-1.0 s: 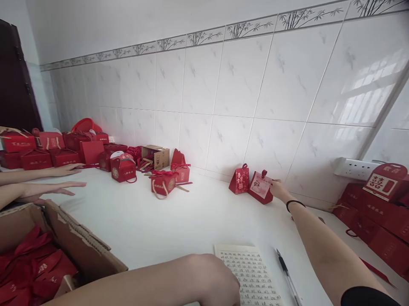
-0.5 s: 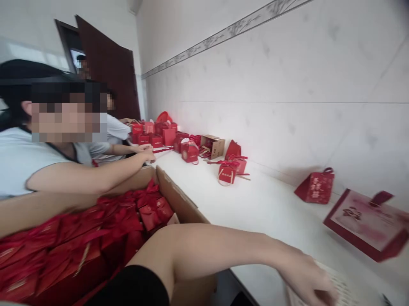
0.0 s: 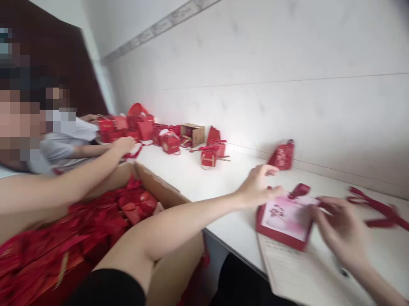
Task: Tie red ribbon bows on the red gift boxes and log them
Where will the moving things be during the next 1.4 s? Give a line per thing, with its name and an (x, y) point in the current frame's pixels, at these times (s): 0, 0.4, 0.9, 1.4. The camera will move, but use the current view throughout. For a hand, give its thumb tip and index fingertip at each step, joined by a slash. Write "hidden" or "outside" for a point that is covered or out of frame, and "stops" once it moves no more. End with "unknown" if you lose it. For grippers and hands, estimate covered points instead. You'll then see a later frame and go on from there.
red gift box with pink illustrated front: (296, 192) (286, 217) (292, 219) (291, 218)
left hand: (285, 190)/(279, 173) (294, 196)/(288, 193) (297, 201)/(312, 203) (295, 201)/(307, 199)

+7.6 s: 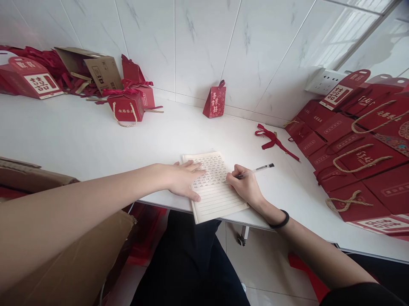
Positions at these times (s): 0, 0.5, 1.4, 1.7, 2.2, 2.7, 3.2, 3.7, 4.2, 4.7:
red triangular gift box with large Chinese characters: (215, 101) (215, 101) (215, 101) (215, 101) (214, 104) (213, 108) (220, 114) (211, 173) (211, 172) (210, 178)
clear pen with black cap: (254, 171) (254, 170) (263, 164) (228, 147) (222, 115) (217, 88) (241, 107) (242, 171) (234, 177) (236, 205)
right hand: (230, 175)/(239, 180) (231, 176)/(240, 180) (244, 148)/(239, 156) (224, 136)/(225, 140) unknown

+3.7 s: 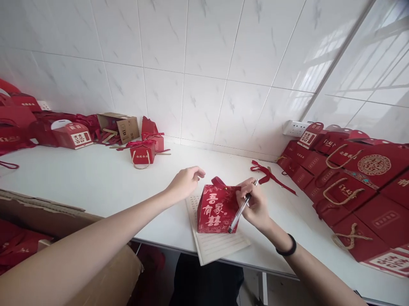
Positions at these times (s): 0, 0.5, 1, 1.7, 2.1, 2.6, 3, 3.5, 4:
red triangular gift box with large Chinese characters: (217, 209) (223, 206) (227, 211) stops
clear pen with black cap: (243, 207) (237, 213) (241, 238) (251, 220) (250, 219) stops
left hand: (196, 177)/(205, 177) (222, 182)/(216, 187) (221, 178)/(221, 183) (219, 190)/(231, 183) (222, 191)/(232, 185) (221, 189)/(232, 184) (221, 189)/(231, 184) (221, 190)/(230, 184) (226, 188)/(230, 186)
right hand: (239, 192)/(242, 198) (235, 198)/(233, 202) (222, 235)/(220, 202) (237, 194)/(237, 188) (233, 188)/(242, 196) stops

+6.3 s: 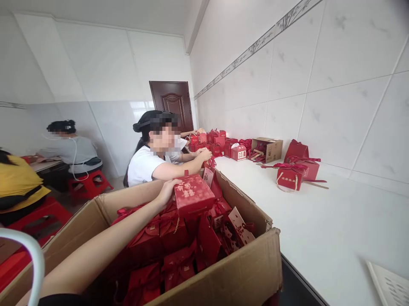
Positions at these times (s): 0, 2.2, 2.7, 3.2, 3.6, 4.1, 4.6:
red triangular gift box with large Chinese characters: (193, 196) (215, 186) hidden hidden hidden hidden hidden

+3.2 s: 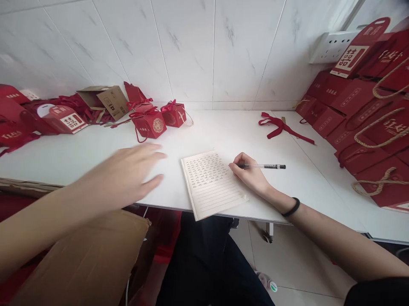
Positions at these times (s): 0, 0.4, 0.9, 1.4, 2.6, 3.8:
left hand: (173, 176)/(175, 167) (196, 188)/(205, 165) (189, 180)/(191, 172) (192, 179)/(193, 171) (200, 195)/(210, 168) (199, 194)/(209, 168)

